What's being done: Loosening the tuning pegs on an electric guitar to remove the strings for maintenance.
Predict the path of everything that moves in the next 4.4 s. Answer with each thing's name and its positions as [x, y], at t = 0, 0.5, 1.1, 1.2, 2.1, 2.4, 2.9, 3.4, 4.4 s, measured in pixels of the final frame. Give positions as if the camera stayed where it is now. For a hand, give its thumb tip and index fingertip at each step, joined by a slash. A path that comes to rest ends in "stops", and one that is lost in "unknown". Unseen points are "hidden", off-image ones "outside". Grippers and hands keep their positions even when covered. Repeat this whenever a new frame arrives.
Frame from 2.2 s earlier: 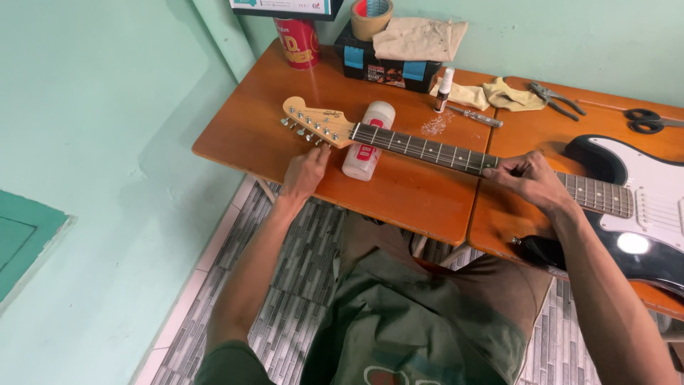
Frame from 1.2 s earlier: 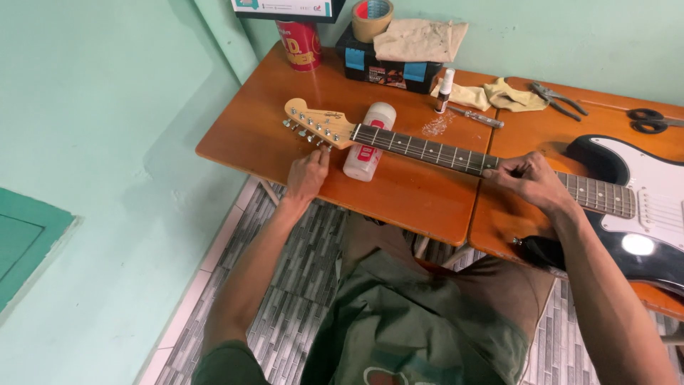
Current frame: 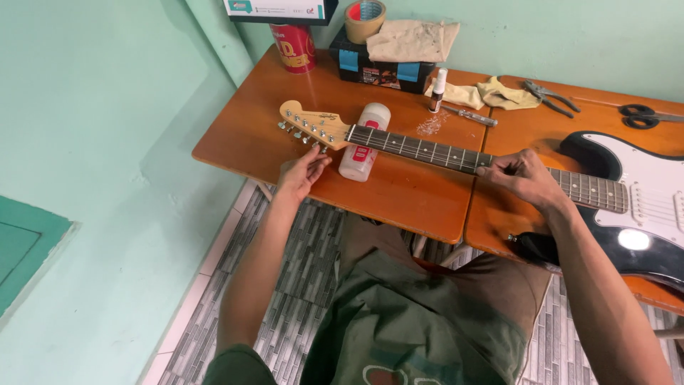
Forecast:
left hand: [321, 150]/[321, 153] [321, 159]/[324, 151] [321, 151]/[320, 150] [323, 149]/[323, 148] [322, 149]/[324, 150] [319, 161]/[321, 173] [322, 151]/[322, 151] [322, 161]/[322, 153] [332, 158]/[328, 158]

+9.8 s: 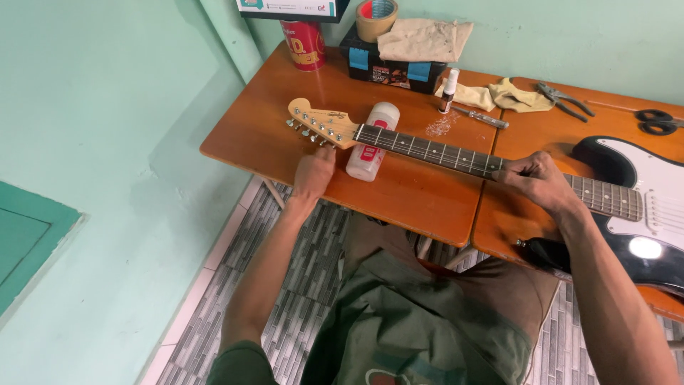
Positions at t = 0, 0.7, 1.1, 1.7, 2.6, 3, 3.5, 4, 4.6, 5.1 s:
left hand: [333, 152]/[335, 160] [334, 145]/[335, 145] [337, 152]/[331, 153] [335, 149]/[333, 145] [334, 149]/[336, 149] [331, 145]/[331, 150] [330, 154]/[333, 161] [330, 147]/[332, 147] [334, 148]/[334, 151] [327, 156]/[328, 153]

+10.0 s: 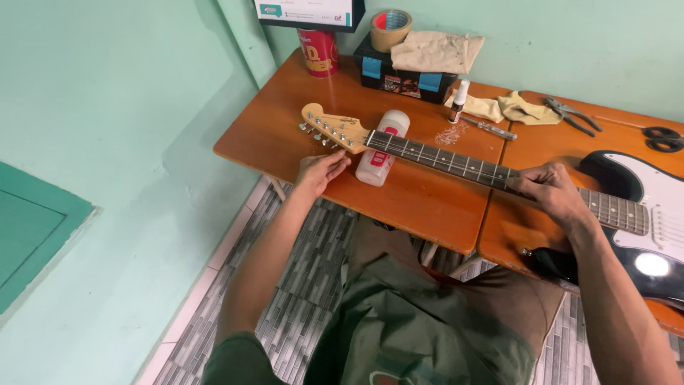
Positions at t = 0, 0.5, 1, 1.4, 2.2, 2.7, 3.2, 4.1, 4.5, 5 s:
left hand: [344, 154]/[344, 154] [346, 158]/[345, 162] [341, 161]/[341, 165] [341, 148]/[348, 160] [342, 153]/[344, 160] [340, 160]/[339, 158] [342, 158]/[338, 167] [342, 159]/[339, 159] [346, 150]/[345, 164] [341, 160]/[339, 155]

